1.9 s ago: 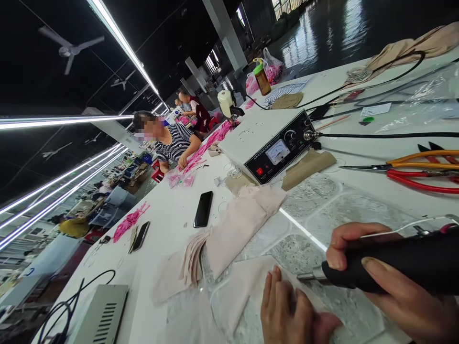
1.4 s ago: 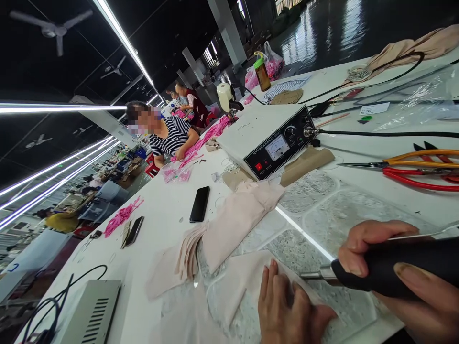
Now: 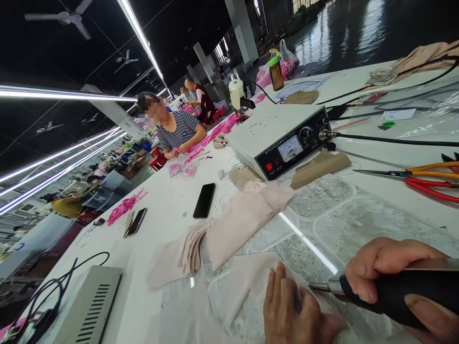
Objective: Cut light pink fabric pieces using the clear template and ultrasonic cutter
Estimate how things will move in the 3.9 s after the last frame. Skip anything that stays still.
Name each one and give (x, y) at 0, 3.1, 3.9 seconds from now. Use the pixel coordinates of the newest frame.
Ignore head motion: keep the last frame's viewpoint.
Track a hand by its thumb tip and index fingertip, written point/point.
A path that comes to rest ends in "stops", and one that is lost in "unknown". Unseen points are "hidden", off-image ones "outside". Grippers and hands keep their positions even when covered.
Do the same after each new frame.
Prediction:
black handheld ultrasonic cutter: (402, 293) hidden outside
sheer light pink fabric piece: (257, 279) (259, 292) (261, 285)
left hand: (347, 318)/(311, 294) (279, 287)/(290, 274) (309, 311)/(330, 296)

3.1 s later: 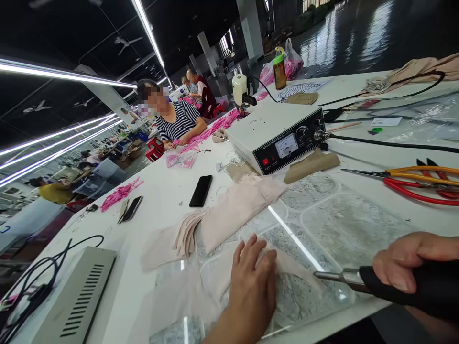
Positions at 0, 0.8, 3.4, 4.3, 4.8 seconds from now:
black handheld ultrasonic cutter: hidden (418, 284) outside outside outside
sheer light pink fabric piece: (247, 269) (250, 264) (271, 285) (267, 282) (260, 283)
left hand: (265, 265)/(277, 255) (290, 285)/(309, 273) (302, 267)/(306, 260) (298, 261)/(299, 262) (291, 276)/(309, 282)

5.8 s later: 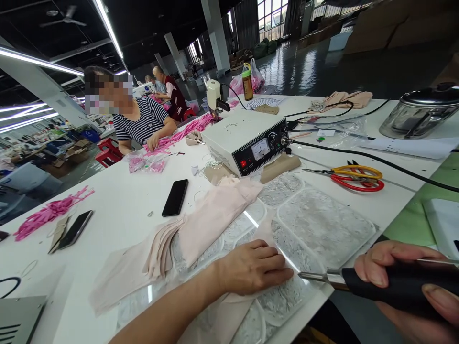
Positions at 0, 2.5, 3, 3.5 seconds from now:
black handheld ultrasonic cutter: (394, 286) hidden hidden (382, 286)

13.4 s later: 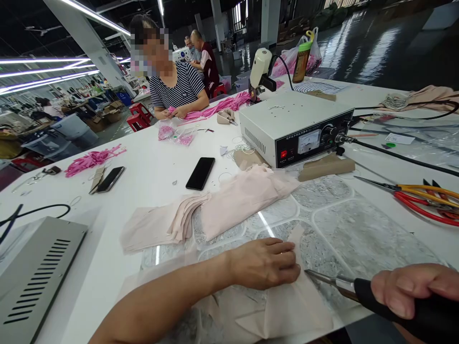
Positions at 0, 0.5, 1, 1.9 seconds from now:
black handheld ultrasonic cutter: hidden hidden (400, 303) (391, 280)

